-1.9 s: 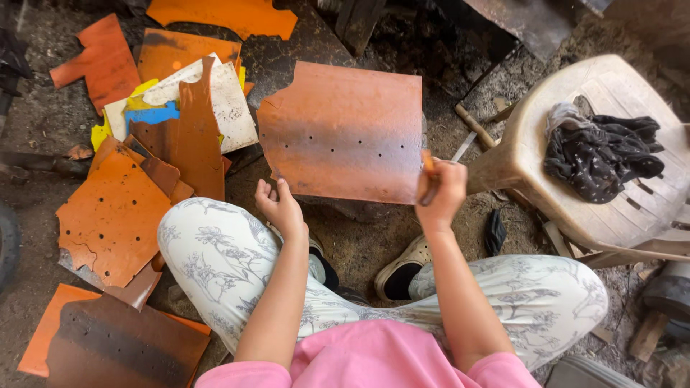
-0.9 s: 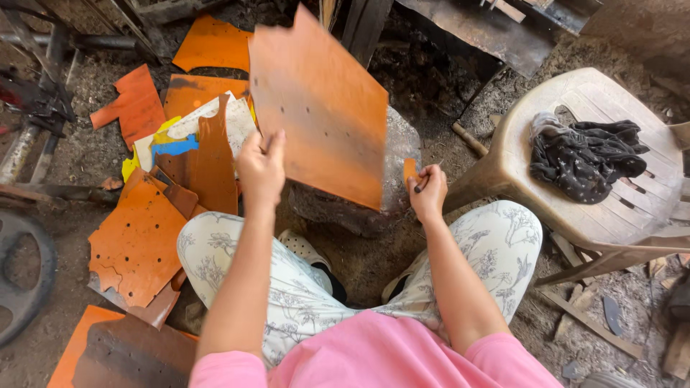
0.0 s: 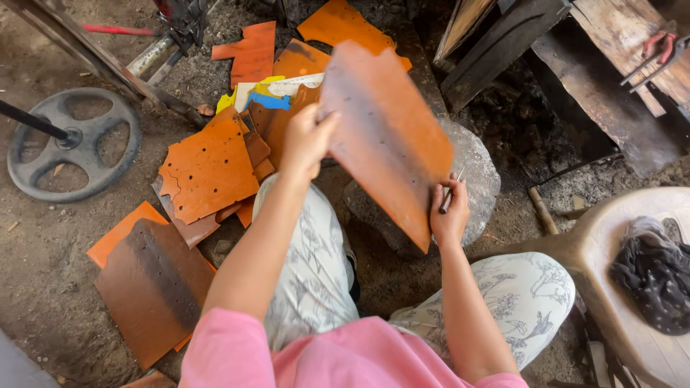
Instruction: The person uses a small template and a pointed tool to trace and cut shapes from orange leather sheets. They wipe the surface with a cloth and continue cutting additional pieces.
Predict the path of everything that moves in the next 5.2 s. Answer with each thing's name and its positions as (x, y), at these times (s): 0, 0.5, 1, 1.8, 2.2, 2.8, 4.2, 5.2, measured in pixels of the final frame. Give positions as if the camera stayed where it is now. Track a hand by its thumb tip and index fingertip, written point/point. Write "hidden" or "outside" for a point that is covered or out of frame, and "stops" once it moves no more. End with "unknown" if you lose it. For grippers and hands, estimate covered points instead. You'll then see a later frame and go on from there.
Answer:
perforated orange-brown sheet: (386, 140) (203, 145) (140, 285) (161, 262) stops
notched orange sheet with dark stripe: hidden hidden (262, 207) (262, 207) (259, 204) (253, 193) (381, 67) (440, 169)
pointed awl with brown handle: (448, 196) (313, 153) (280, 160) (280, 168) (266, 157) (253, 165) (425, 110) (465, 203)
left hand: (340, 111)/(341, 106) (176, 210)/(174, 210) (154, 354)/(155, 365) (265, 205)/(262, 209) (251, 220)/(246, 228) (255, 222)/(254, 225) (333, 198)/(331, 187) (345, 220)/(347, 219)
right hand: (439, 189)/(445, 187) (339, 159)/(331, 164) (314, 186)/(317, 198) (314, 212)/(315, 219) (298, 203)/(295, 206) (288, 197)/(288, 200) (428, 162)/(424, 161) (431, 214)/(456, 218)

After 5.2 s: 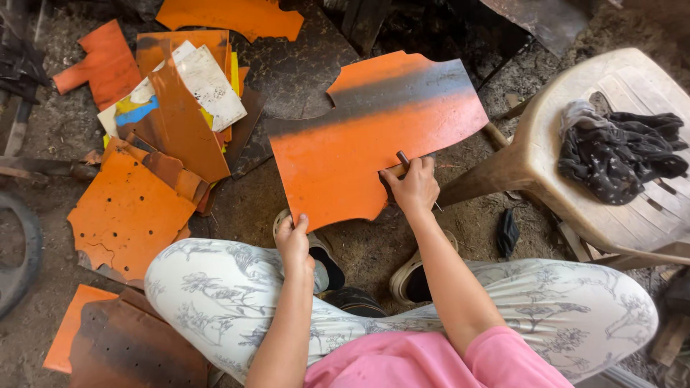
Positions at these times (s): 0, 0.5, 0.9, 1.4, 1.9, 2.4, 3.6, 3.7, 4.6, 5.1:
notched orange sheet with dark stripe: (372, 135) (386, 129) (404, 101) stops
small curved orange template: hidden (424, 177) (360, 147) stops
pointed awl with brown handle: (410, 169) (442, 177) (404, 159) (422, 143) (422, 143) (442, 128) hidden hidden (432, 121) (432, 121)
black and grey cloth: (617, 151) (617, 151) (617, 151) (617, 151) (618, 127) (609, 128) (413, 133) (416, 135) (397, 178) (413, 144)
left hand: (302, 215)/(305, 212) (335, 214)/(337, 214) (347, 201)/(317, 179) (351, 202)/(342, 192) (388, 172)/(392, 151) (416, 130)/(416, 133) (375, 102)/(363, 93) (363, 92)/(370, 89) (353, 136)/(367, 141) (366, 125)/(376, 134)
right hand: (384, 173)/(410, 166) (417, 194)/(420, 183) (385, 165)/(391, 159) (546, 130)/(600, 103) (599, 145)/(635, 131) (575, 144)/(615, 129) (453, 124)/(443, 108) (438, 125)/(437, 102) (414, 137)/(388, 137) (418, 158)/(421, 114)

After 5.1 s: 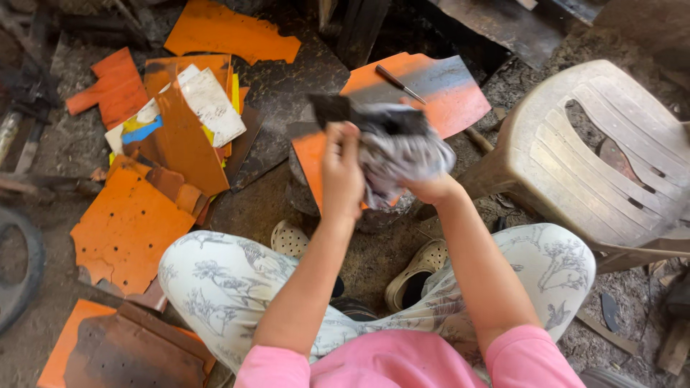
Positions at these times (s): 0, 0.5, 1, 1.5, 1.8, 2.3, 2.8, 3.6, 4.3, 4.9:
notched orange sheet with dark stripe: (399, 102) (399, 102) (399, 102) (382, 113) (381, 118) (381, 117) (378, 125) (381, 124) (380, 126) (394, 131)
small curved orange template: (348, 154) (348, 154) (348, 154) (348, 154) (308, 171) (308, 170) (294, 177) (274, 187) (245, 166) (293, 171)
pointed awl with brown handle: (397, 83) (423, 24) (403, 28) (331, 110) (288, 159) (281, 160) (274, 160) (276, 214) hidden hidden
black and grey cloth: (390, 145) (488, 152) (473, 123) (401, 117) (367, 156) (326, 140) (331, 158) (325, 144) (327, 174) (400, 192)
left hand: (350, 133)/(361, 141) (440, 74)/(450, 63) (422, 87)/(426, 81) (352, 172)/(324, 140) (317, 181)/(287, 171) (315, 182)/(289, 164) (312, 183)/(289, 168) (268, 187)/(275, 185) (271, 171)/(261, 170) (308, 178)/(289, 177)
right hand: (401, 163)/(404, 123) (492, 144)/(488, 134) (465, 132)/(485, 118) (389, 148)/(404, 111) (369, 189)/(371, 162) (340, 162)/(334, 143) (346, 183)/(326, 157) (336, 165)/(319, 138) (352, 191)/(323, 169) (405, 220)/(400, 190)

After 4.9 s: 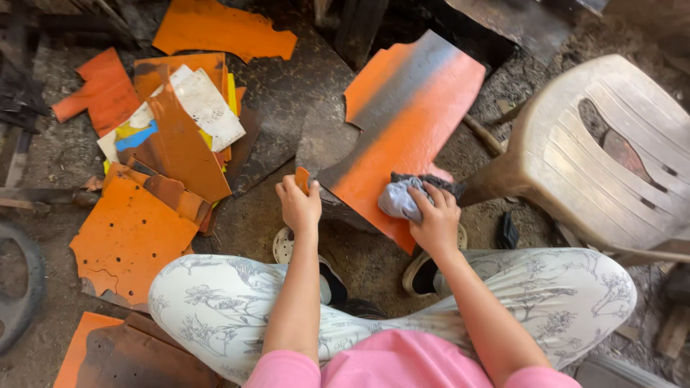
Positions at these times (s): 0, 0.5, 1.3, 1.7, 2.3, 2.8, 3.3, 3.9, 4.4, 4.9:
notched orange sheet with dark stripe: (401, 131) (394, 119) (396, 117) (396, 123) (397, 119) (397, 119) (372, 132) (378, 128) (376, 122) (389, 129)
small curved orange template: (302, 179) (310, 198) (317, 203) (311, 202) (290, 153) (282, 181) (276, 202) (338, 186) (336, 184) (343, 181)
black and grey cloth: (411, 196) (366, 168) (365, 161) (425, 166) (326, 196) (334, 182) (461, 112) (420, 115) (355, 79) (396, 80)
left hand: (314, 181)/(295, 181) (327, 201)/(310, 202) (333, 209)/(325, 209) (327, 204)/(322, 203) (297, 156)/(288, 145) (316, 207)/(311, 204) (292, 207)/(285, 213) (331, 199)/(336, 168) (333, 201)/(336, 170) (340, 198)/(344, 168)
right hand: (415, 222)/(409, 192) (368, 181)/(372, 150) (373, 188)/(361, 156) (434, 180)/(430, 152) (334, 212)/(325, 182) (335, 211)/(322, 181) (468, 137)/(467, 111) (427, 139)/(419, 113) (366, 104)/(353, 77) (394, 108)/(392, 79)

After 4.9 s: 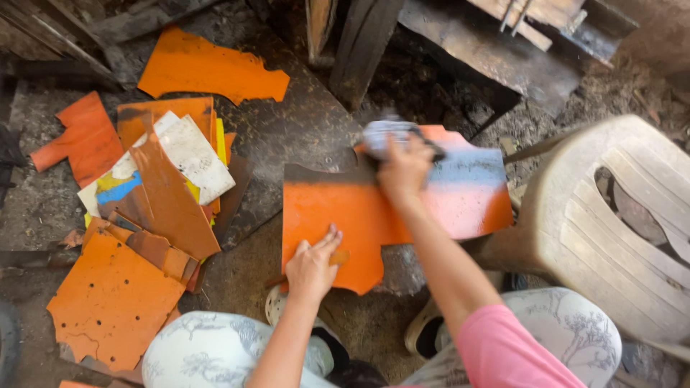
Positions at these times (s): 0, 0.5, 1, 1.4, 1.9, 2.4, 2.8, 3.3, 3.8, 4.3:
notched orange sheet with dark stripe: (388, 203) (386, 206) (358, 213) (340, 211) (351, 209) (337, 222) (350, 237) (361, 266) stops
small curved orange template: (339, 257) (334, 254) (301, 257) (303, 258) (304, 258) (315, 255) (314, 248) (308, 205) (312, 233) (299, 239)
pointed awl with brown handle: (272, 282) (274, 281) (245, 295) (246, 297) (244, 299) (257, 292) (258, 286) (298, 274) (336, 263) hidden
black and grey cloth: (395, 140) (481, 154) (352, 172) (458, 165) (321, 179) (446, 133) (412, 209) (363, 237) (635, 243) (635, 243)
left hand: (335, 264)/(340, 232) (338, 259)/(339, 231) (307, 262)/(303, 235) (308, 264)/(304, 237) (309, 264)/(304, 237) (317, 262)/(314, 234) (318, 256)/(312, 231) (324, 208)/(314, 197) (316, 210)/(322, 203) (301, 222)/(311, 220)
right hand: (393, 163)/(390, 134) (475, 174)/(483, 147) (356, 200)/(347, 170) (468, 188)/(466, 160) (339, 198)/(318, 176) (457, 158)/(452, 126) (425, 230)/(414, 205) (375, 247)/(378, 208) (495, 216)/(513, 191) (311, 266)/(311, 240)

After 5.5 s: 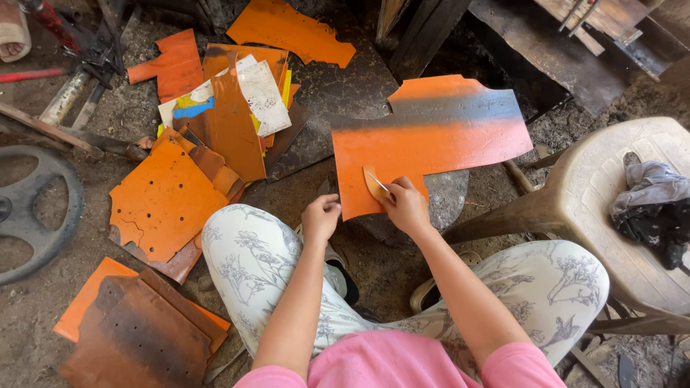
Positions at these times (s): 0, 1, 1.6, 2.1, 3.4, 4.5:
small curved orange template: (374, 184) (369, 205) stops
pointed awl with brown handle: (384, 190) (395, 196) (379, 208) (380, 208) (385, 214) (383, 213)
left hand: (338, 206)/(335, 197) (363, 217)/(354, 218) (362, 217)/(359, 216) (361, 217)/(358, 216) (364, 223)/(362, 195) (366, 227)/(360, 199)
right hand: (382, 199)/(385, 187) (393, 209)/(396, 203) (379, 220)/(378, 208) (378, 221)/(377, 208) (389, 219)/(385, 208) (390, 222)/(380, 212)

